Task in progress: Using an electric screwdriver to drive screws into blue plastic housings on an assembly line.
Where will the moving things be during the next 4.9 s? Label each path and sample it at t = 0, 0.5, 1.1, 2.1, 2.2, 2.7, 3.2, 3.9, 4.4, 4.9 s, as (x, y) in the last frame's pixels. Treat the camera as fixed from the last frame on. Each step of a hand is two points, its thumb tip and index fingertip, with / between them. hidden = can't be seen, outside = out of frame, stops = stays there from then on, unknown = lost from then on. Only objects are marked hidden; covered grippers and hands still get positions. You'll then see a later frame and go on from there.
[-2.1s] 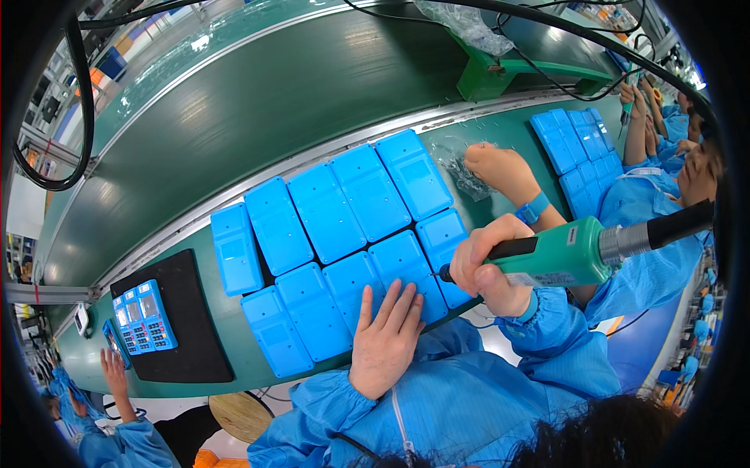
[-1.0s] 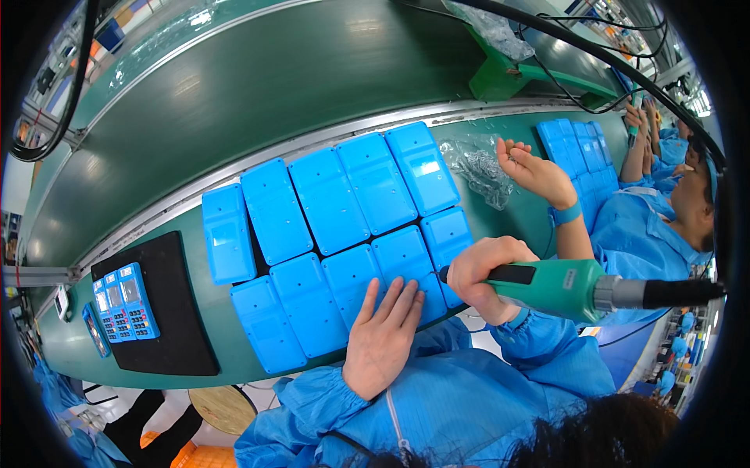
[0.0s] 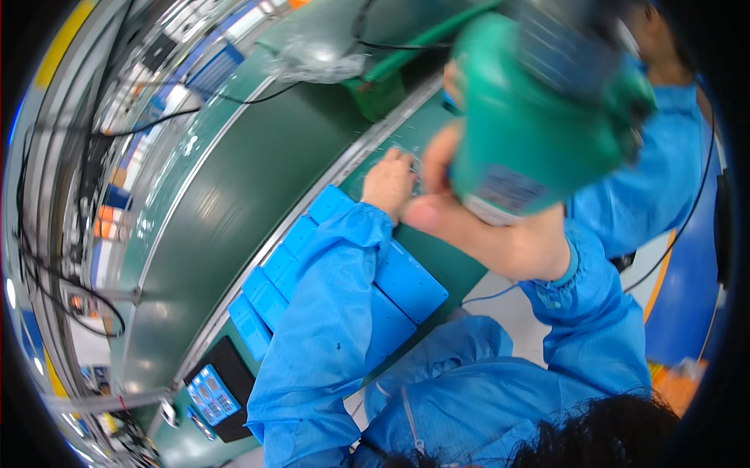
green electric screwdriver: (533, 129) (381, 112) (419, 125) (326, 317) (318, 323) (310, 332) (336, 321) (357, 355) (328, 353) (307, 367)
left hand: (410, 173)/(406, 170) (459, 174)/(456, 178) (353, 158)/(364, 170) (363, 349)/(377, 354) (363, 350)/(377, 353) (361, 347)/(375, 359) (373, 366)/(390, 362) (375, 366)/(394, 363) (359, 361)/(373, 373) (357, 362)/(367, 365)
right hand: (405, 214)/(409, 167) (395, 186)/(393, 149) (375, 218)/(379, 205) (315, 345)/(326, 320) (309, 351)/(322, 323) (302, 357)/(316, 330) (316, 345)/(321, 322) (329, 366)/(324, 352) (317, 371)/(318, 345) (311, 389)/(311, 362)

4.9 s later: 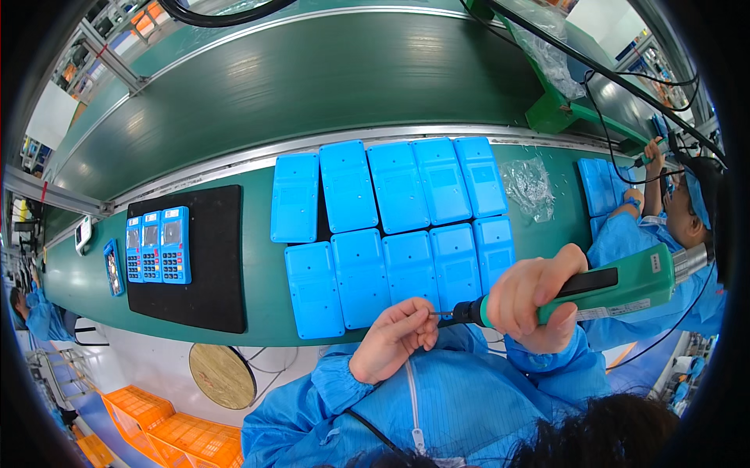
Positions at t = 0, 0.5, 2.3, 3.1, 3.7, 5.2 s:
green electric screwdriver: (607, 289) (593, 277) (593, 272) (565, 293) (539, 280) (546, 290)
left hand: (422, 308)/(432, 316) (423, 316)/(445, 318) (412, 321)/(413, 309) (411, 321)/(415, 311) (353, 317)/(367, 297) (373, 308)/(378, 336)
right hand: (569, 317)/(547, 288) (567, 291)/(538, 272) (553, 306)/(526, 278) (516, 323)/(492, 310) (469, 309)/(465, 279) (482, 334)/(466, 284)

